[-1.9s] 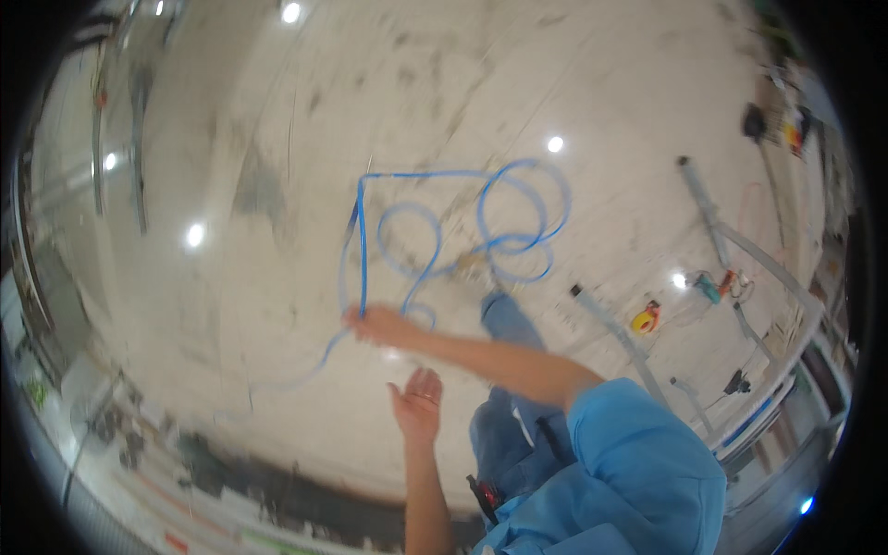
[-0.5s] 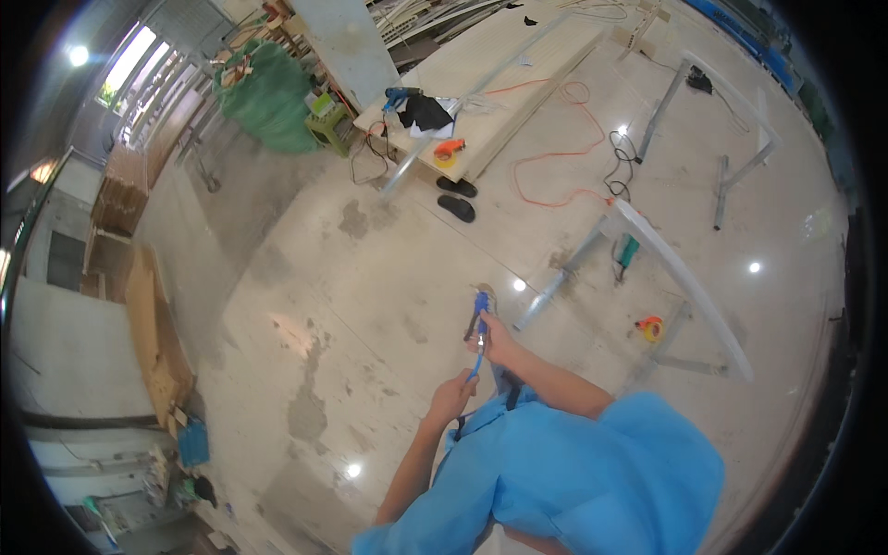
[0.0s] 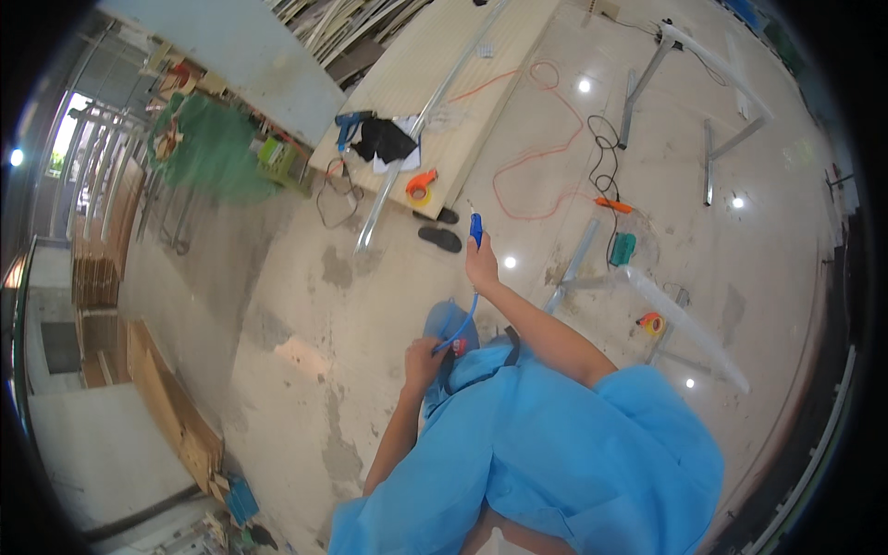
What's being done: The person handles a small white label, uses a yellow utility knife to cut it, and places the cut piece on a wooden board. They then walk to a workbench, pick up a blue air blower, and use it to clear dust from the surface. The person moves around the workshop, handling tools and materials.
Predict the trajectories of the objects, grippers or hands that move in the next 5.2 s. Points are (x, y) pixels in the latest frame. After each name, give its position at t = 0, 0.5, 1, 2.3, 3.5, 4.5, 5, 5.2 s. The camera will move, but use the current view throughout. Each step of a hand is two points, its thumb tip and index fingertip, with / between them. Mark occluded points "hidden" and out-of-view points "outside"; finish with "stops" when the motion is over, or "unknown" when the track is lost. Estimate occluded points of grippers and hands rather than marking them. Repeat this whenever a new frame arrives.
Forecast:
blue air blow gun: (476, 229) (453, 126) (520, 140) (567, 16) (518, 5) (521, 48) (511, 40) (525, 49)
blue air hose: (463, 325) (453, 222) (458, 176) (538, 50) (519, 16) (556, 32) (525, 41) (537, 48)
clear plastic bag: hidden (448, 65) (448, 65) (438, 78) (470, 25) (388, 99) (389, 91) (389, 91)
small black rag: (479, 0) (479, 0) (479, 0) (479, 0) (458, 1) (375, 93) stops
left hand: (446, 347)/(440, 345) (414, 259)/(409, 260) (416, 183)/(412, 186) (445, 65)/(434, 64) outside/(461, 1) (402, 65)/(392, 82) (489, 48)/(486, 55) (496, 55)/(499, 65)
right hand: (471, 238)/(479, 230) (451, 134)/(460, 128) (503, 135)/(510, 145) (562, 16)/(565, 21) (515, 8)/(523, 5) (527, 42)/(527, 47) (515, 34)/(522, 42) (528, 44)/(534, 51)

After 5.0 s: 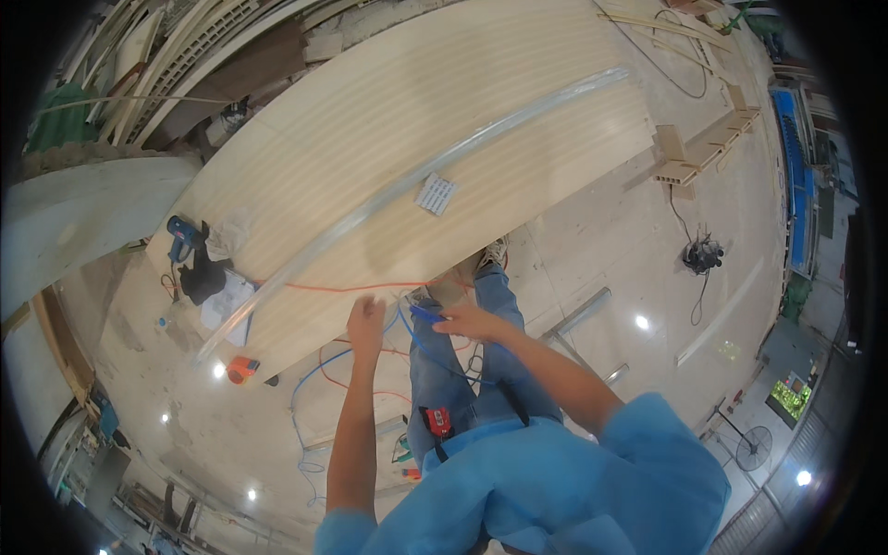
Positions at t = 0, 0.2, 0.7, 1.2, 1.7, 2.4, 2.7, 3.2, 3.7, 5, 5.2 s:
blue air blow gun: (427, 316) (444, 321) (431, 300) (423, 191) (578, 164) (609, 331) (655, 322) (697, 315) (715, 281) (713, 295) (718, 294)
blue air hose: (430, 361) (448, 358) (450, 350) (487, 316) (529, 337) (591, 406) (625, 312) (679, 300) (715, 293) (732, 310) (733, 315)
small white label: (436, 194) (436, 194) (336, 225) hidden hidden hidden hidden hidden hidden hidden hidden
left hand: (383, 302)/(375, 298) (433, 224)/(426, 238) (336, 248)/(333, 248) (437, 318)/(431, 297) (413, 401)/(400, 398) (540, 278)/(530, 296) (626, 243)/(621, 252) (704, 232)/(697, 222) (721, 256)/(715, 252) (706, 246)/(703, 239) (715, 249)/(710, 243)
right hand: (435, 327)/(444, 325) (448, 334)/(457, 327) (441, 316)/(446, 297) (420, 208)/(437, 210) (577, 181)/(583, 182) (609, 328)/(599, 336) (655, 325)/(647, 324) (697, 314)/(693, 311) (715, 285)/(712, 282) (715, 299)/(714, 295) (720, 300)/(718, 296)

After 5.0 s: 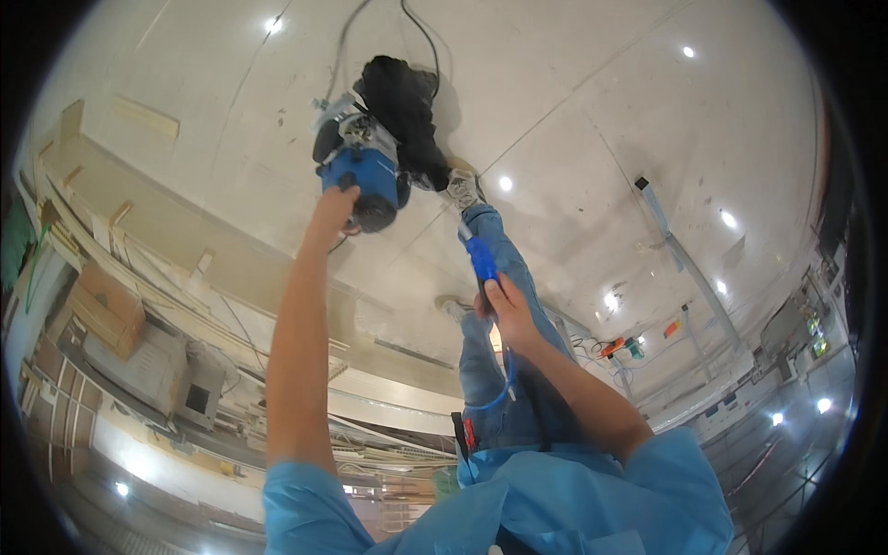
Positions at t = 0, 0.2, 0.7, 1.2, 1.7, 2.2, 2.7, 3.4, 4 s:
blue air blow gun: (481, 261) (475, 296) (458, 418) (439, 472) (429, 464) (448, 464) (431, 471) (430, 451) (414, 405)
blue air hose: (502, 391) (510, 408) (507, 471) (475, 497) (476, 492) (481, 483) (472, 499) (473, 487) (444, 411)
blue and black corded router: (361, 173) (370, 262) (397, 402) (402, 445) (411, 453) (417, 450) (418, 436) (442, 424) (465, 423)
dusty black cloth with white lettering: (404, 111) (389, 161) (348, 375) (373, 434) (390, 444) (409, 432) (395, 419) (399, 411) (386, 414)
left hand: (354, 188)/(349, 197) (369, 279)/(369, 283) (392, 414)/(398, 413) (408, 456)/(408, 455) (420, 462)/(420, 463) (422, 457)/(423, 458) (424, 445)/(423, 443) (449, 433)/(449, 430) (473, 436)/(474, 435)
right hand: (491, 281)/(479, 289) (489, 314)/(479, 320) (468, 427)/(470, 425) (446, 478)/(460, 477) (434, 470)/(446, 467) (453, 470)/(461, 464) (435, 475)/(444, 476) (432, 455)/(440, 453) (416, 408)/(421, 402)

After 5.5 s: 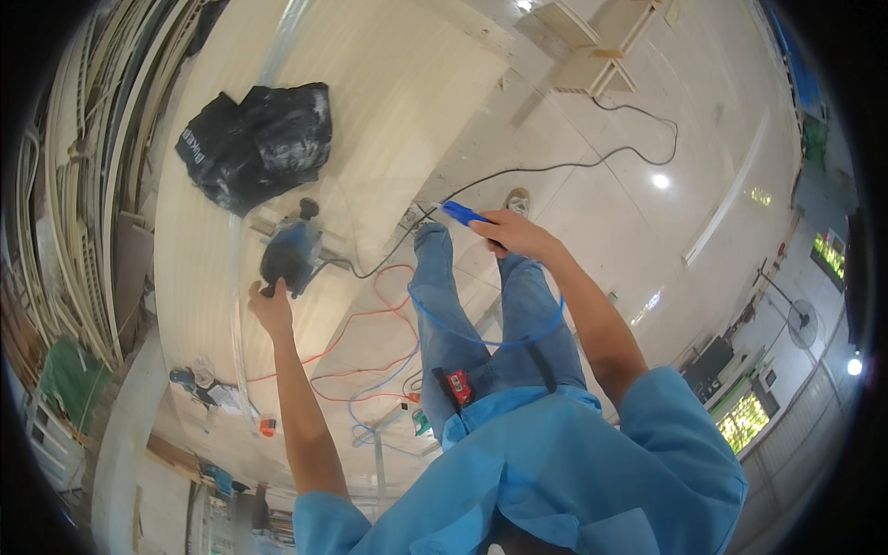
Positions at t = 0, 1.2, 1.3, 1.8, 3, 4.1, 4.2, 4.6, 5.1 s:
blue air blow gun: (465, 215) (506, 267) (503, 268) (538, 230) (532, 232) (440, 329) (406, 357) (438, 232) (436, 326)
blue air hose: (506, 343) hidden hidden (479, 311) (488, 301) hidden hidden (484, 324) (456, 323)
left hand: (279, 280)/(261, 280) (462, 293)/(449, 298) (451, 296)/(438, 303) (118, 310)/(137, 330) (110, 333)/(118, 346) (186, 267)/(219, 286) (275, 235)/(320, 256) (310, 330)/(327, 349) (177, 307)/(198, 315)
right hand: (475, 226)/(482, 240) (518, 280)/(507, 257) (509, 288)/(497, 265) (524, 250)/(517, 238) (528, 247)/(526, 242) (460, 339)/(450, 329) (426, 356)/(417, 345) (439, 251)/(435, 238) (457, 336)/(449, 321)

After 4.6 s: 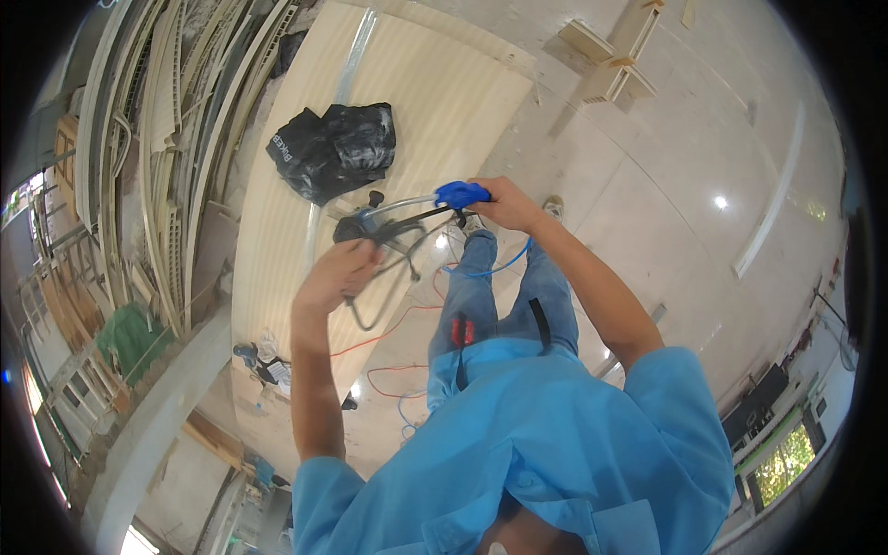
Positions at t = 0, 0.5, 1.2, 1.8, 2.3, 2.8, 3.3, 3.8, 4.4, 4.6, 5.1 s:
blue air blow gun: (462, 194) (465, 274) (445, 189) (477, 217) (471, 223) (433, 259) (434, 211) (369, 182) (524, 153) (524, 258) (652, 291)
blue air hose: (499, 268) (477, 264) (445, 259) (477, 328) (479, 329) (465, 329) (487, 321) (474, 297) (553, 304) (575, 329) (637, 359)
left hand: (364, 241)/(374, 261) (270, 234)/(285, 241) (353, 245)/(365, 251) (330, 235)/(323, 231) (327, 258)/(321, 233) (330, 251)/(319, 233) (371, 300)/(366, 294) (395, 312)/(395, 306) (394, 307)/(398, 302) (402, 302)/(405, 297) (493, 316)/(490, 311)
right hand: (463, 206)/(461, 199) (480, 282)/(476, 272) (441, 203)/(436, 189) (474, 225)/(476, 238) (470, 232)/(477, 244) (431, 271)/(451, 271) (432, 227)/(457, 223) (372, 194)/(395, 187) (517, 167)/(535, 179) (523, 256)/(549, 267) (652, 293)/(661, 310)

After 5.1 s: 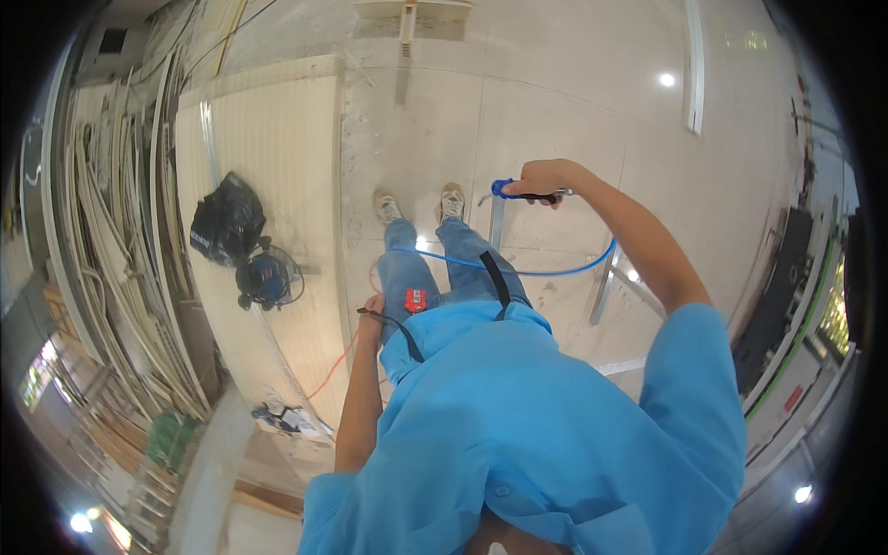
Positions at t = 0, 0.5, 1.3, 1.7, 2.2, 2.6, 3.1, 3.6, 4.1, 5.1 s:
blue air blow gun: (508, 189) (559, 214) (517, 224) (512, 201) (483, 201) (483, 174) (446, 211) (450, 238) (402, 198) (381, 270)
blue air hose: (534, 273) (535, 294) (567, 267) (582, 227) (564, 268) (553, 283) (369, 294) (404, 308) (393, 290) (516, 259)
left hand: (380, 295)/(383, 291) (373, 268)/(373, 269) (419, 265)/(413, 262) (412, 262)/(408, 263) (390, 262)/(384, 256) (391, 198)/(391, 196) (448, 231)/(447, 228) (454, 233)/(431, 228) (419, 208)/(403, 219) (367, 293)/(366, 292)
right hand: (507, 192)/(537, 204) (556, 219)/(575, 232) (531, 235)/(532, 238) (507, 208)/(522, 203) (489, 220)/(502, 222) (484, 185)/(492, 192) (495, 126)/(504, 113) (486, 145)/(490, 155) (504, 82)/(509, 109) (388, 252)/(424, 253)

